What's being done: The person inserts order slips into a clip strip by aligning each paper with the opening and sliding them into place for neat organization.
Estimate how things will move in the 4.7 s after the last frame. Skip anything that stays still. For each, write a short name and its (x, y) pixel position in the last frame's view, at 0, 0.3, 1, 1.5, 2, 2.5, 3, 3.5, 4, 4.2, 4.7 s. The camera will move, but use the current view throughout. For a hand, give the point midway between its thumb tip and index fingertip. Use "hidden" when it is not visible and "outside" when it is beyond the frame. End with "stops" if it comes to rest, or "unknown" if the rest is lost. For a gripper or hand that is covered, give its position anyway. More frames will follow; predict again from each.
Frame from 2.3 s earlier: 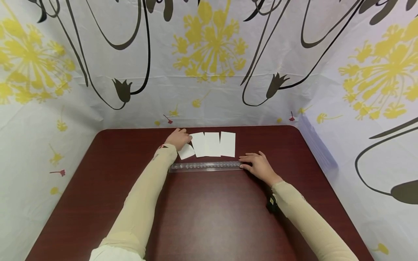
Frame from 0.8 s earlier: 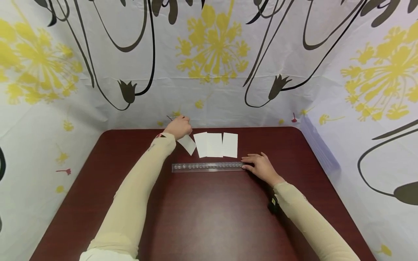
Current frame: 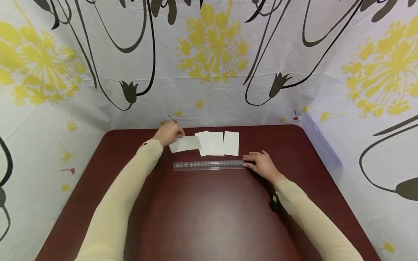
white paper order slip: (185, 144) (182, 141) (177, 144) (174, 150) (168, 156) (165, 159) (162, 165) (162, 170) (162, 171) stops
left hand: (187, 137) (181, 137) (172, 143) (170, 150) (164, 157) (161, 161) (158, 166) (158, 171) (157, 172) stops

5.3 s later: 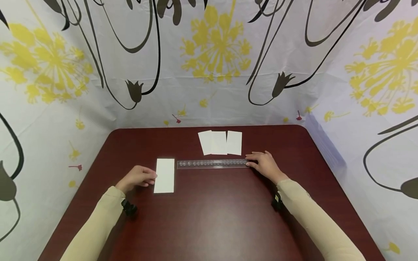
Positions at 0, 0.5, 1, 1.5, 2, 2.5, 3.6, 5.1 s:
left hand: (160, 176) (160, 178) (162, 179) (164, 179) (165, 178) (167, 178) (169, 176) unknown

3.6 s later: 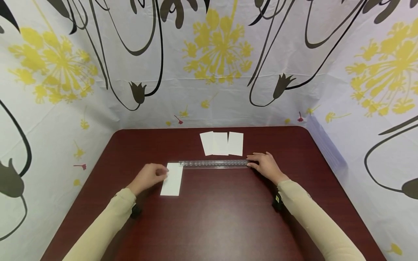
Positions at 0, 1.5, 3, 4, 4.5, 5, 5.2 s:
white paper order slip: (172, 178) hidden (187, 178) (190, 178) (193, 178) stops

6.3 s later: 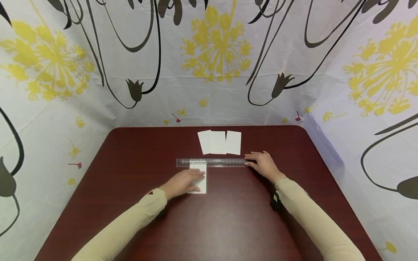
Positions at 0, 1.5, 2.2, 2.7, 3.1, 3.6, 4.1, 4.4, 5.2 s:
white paper order slip: (197, 177) (203, 177) (207, 177) (208, 177) (209, 177) (213, 177) (214, 177) (215, 177) (219, 177)
left hand: (206, 184) (212, 184) (215, 184) unknown

